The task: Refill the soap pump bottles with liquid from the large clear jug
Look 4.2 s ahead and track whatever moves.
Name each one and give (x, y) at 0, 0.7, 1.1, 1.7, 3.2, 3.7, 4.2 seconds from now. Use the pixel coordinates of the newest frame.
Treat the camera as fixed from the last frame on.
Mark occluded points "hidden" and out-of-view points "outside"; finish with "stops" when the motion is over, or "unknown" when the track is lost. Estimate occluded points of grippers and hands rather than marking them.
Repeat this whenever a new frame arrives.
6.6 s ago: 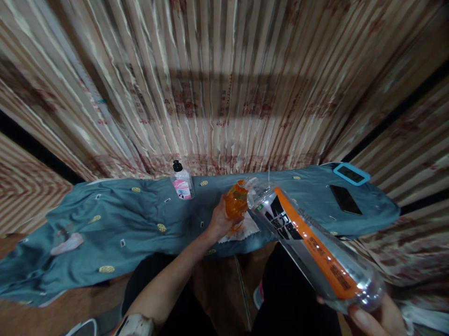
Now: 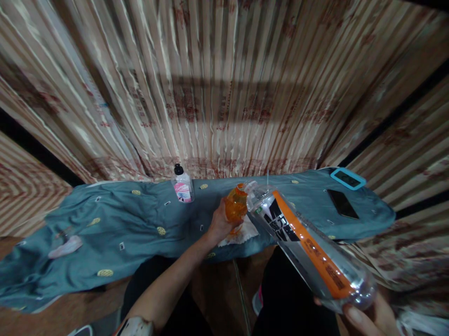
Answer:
large clear jug with orange label: (311, 249) (311, 248) (311, 249) (311, 250) hidden (308, 248) (304, 243)

